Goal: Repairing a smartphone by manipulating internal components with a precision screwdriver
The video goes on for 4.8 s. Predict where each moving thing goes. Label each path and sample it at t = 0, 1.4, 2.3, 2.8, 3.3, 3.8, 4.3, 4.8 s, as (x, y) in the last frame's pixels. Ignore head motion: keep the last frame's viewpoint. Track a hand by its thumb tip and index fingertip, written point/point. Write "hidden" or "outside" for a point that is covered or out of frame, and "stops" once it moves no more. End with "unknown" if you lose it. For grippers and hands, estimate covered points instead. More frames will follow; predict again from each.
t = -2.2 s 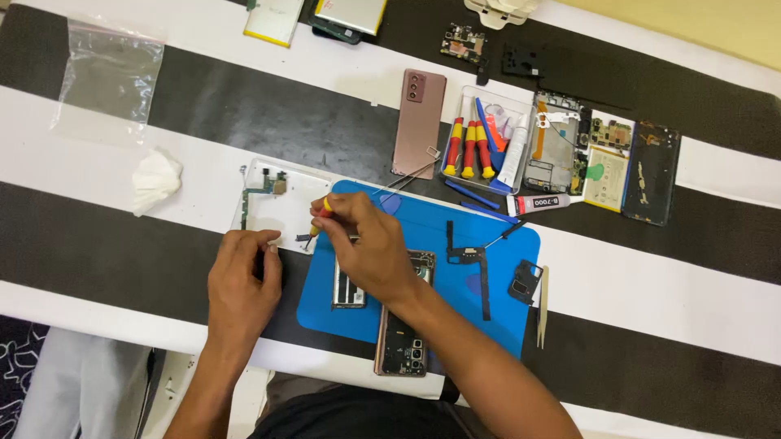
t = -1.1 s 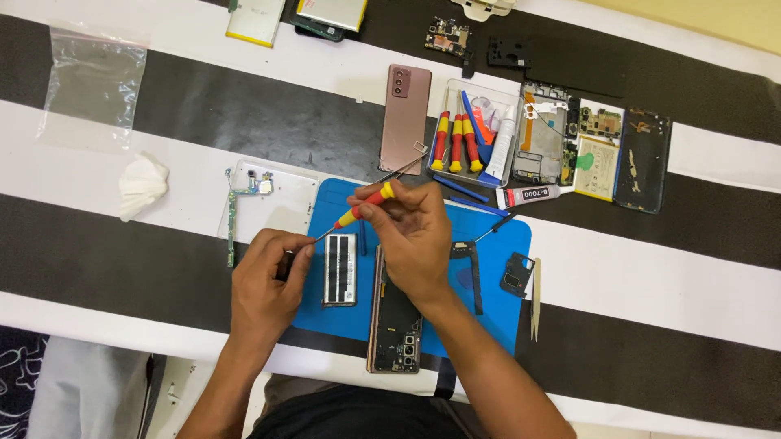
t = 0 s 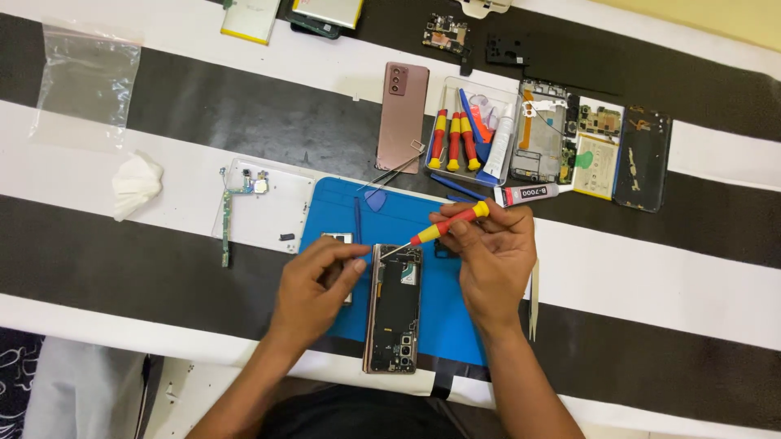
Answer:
red and yellow precision screwdriver: (439, 228) (444, 234) (438, 250) (439, 248) (441, 250) (438, 250) (434, 253) (443, 239)
left hand: (363, 261)/(369, 250) (382, 258)/(386, 264) (369, 246)/(388, 247) (369, 244)/(388, 246) (369, 246)/(387, 246) (367, 247)/(385, 246) (367, 247)/(383, 246) (363, 286)/(373, 263)
right hand: (456, 222)/(484, 203) (457, 233)/(488, 217) (448, 255)/(488, 253) (450, 257)/(490, 252) (451, 257)/(491, 258) (448, 257)/(482, 249) (438, 262)/(468, 243) (445, 247)/(471, 225)

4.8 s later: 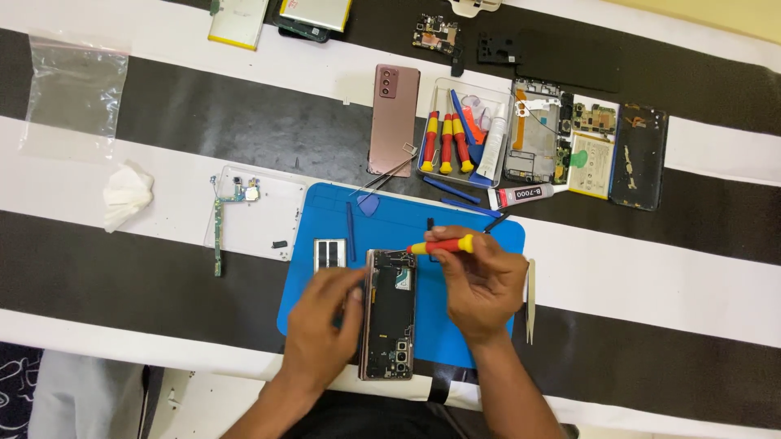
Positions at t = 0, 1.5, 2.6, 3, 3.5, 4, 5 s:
red and yellow precision screwdriver: (434, 246) (397, 259) (375, 253) (367, 258) (378, 257) (381, 248) (375, 246)
left hand: (356, 294)/(366, 270) (372, 301)/(375, 275) stops
right hand: (437, 254)/(462, 232) (398, 273)/(414, 257) (382, 262)/(375, 256) (381, 262)/(364, 267) (376, 258)/(377, 263) (376, 259)/(389, 253) (372, 257)/(375, 249)

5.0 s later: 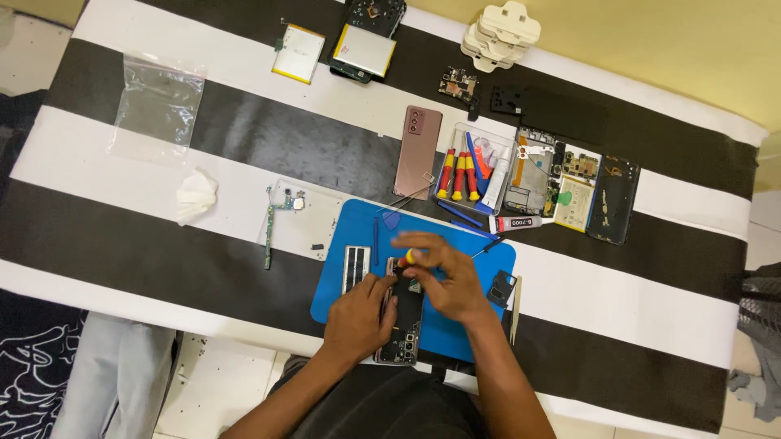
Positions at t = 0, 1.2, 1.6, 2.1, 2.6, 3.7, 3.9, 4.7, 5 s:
red and yellow precision screwdriver: (408, 259) (408, 266) (417, 263) (395, 269) (396, 270) (475, 324) stops
left hand: (394, 295)/(395, 281) (394, 297)/(395, 279) (394, 298)/(395, 278) (393, 298)/(393, 284) (394, 296)/(394, 281) (396, 297)/(397, 280) (397, 295)/(398, 279) (318, 254)/(315, 244) (320, 255)/(312, 260)
right hand: (404, 266)/(408, 261) (410, 265)/(398, 261) (418, 264)/(427, 267) (394, 274)/(397, 278) (397, 274)/(397, 280) (486, 316)/(499, 304) (483, 311)/(495, 297) (479, 303)/(485, 288) (480, 305)/(485, 291)

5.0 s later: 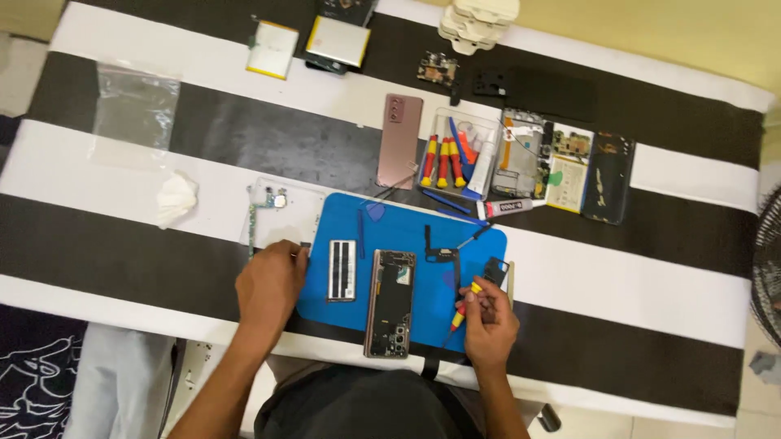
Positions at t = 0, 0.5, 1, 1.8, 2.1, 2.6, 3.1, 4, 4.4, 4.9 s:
red and yellow precision screwdriver: (461, 313) (462, 314) (462, 314) (471, 314) (456, 335) (447, 358) (446, 352) (463, 329) (444, 250) (422, 248)
left hand: (305, 252)/(298, 257) (301, 256)/(297, 260) (302, 244)/(298, 241) (354, 285)/(359, 286) (371, 296)/(374, 299) (386, 317)/(392, 321) (386, 312)/(391, 308) (393, 321)/(397, 306) (386, 305)/(387, 277) (390, 303)/(388, 272)
right hand: (471, 294)/(475, 280) (471, 297)/(475, 281) (472, 297)/(475, 280) (464, 324)/(474, 306) (462, 343)/(499, 327) (456, 363)/(511, 366) (455, 353)/(510, 363) (470, 333)/(517, 356) (445, 249)/(447, 248) (423, 251)/(429, 239)

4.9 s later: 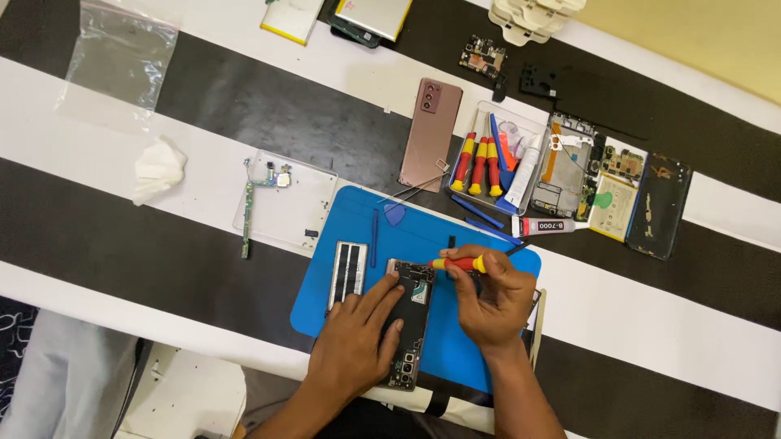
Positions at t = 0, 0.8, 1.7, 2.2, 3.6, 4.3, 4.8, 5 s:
right hand: (451, 268)/(462, 254) (439, 271)/(442, 265) (441, 275)/(451, 258) (442, 281)/(465, 264) (445, 269)/(475, 248) (454, 254)/(486, 242) stops

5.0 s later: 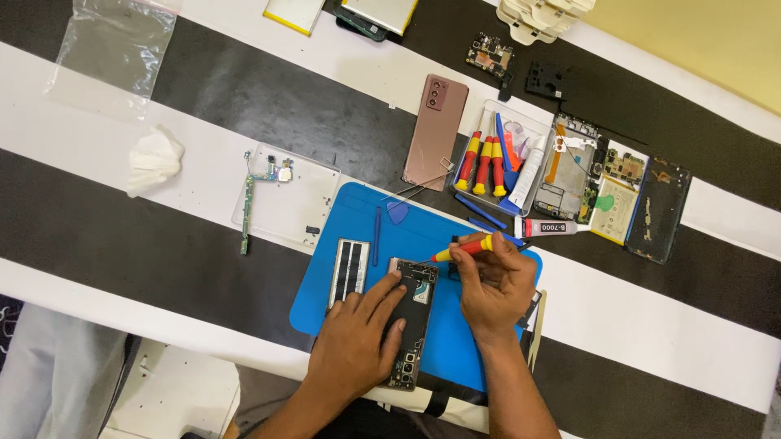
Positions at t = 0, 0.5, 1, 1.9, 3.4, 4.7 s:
red and yellow precision screwdriver: (459, 250) (459, 249) (459, 249) (443, 265) (461, 242) (459, 241)
left hand: (404, 323)/(403, 285) (404, 322)/(404, 286) (404, 323)/(403, 285) (403, 322)/(404, 285) (403, 323)/(403, 285) (406, 301)/(417, 269)
right hand: (458, 253)/(493, 240) (461, 253)/(494, 235) (460, 254)/(494, 239) (442, 275)/(465, 265) (470, 244)/(499, 227) (468, 243)/(496, 226)

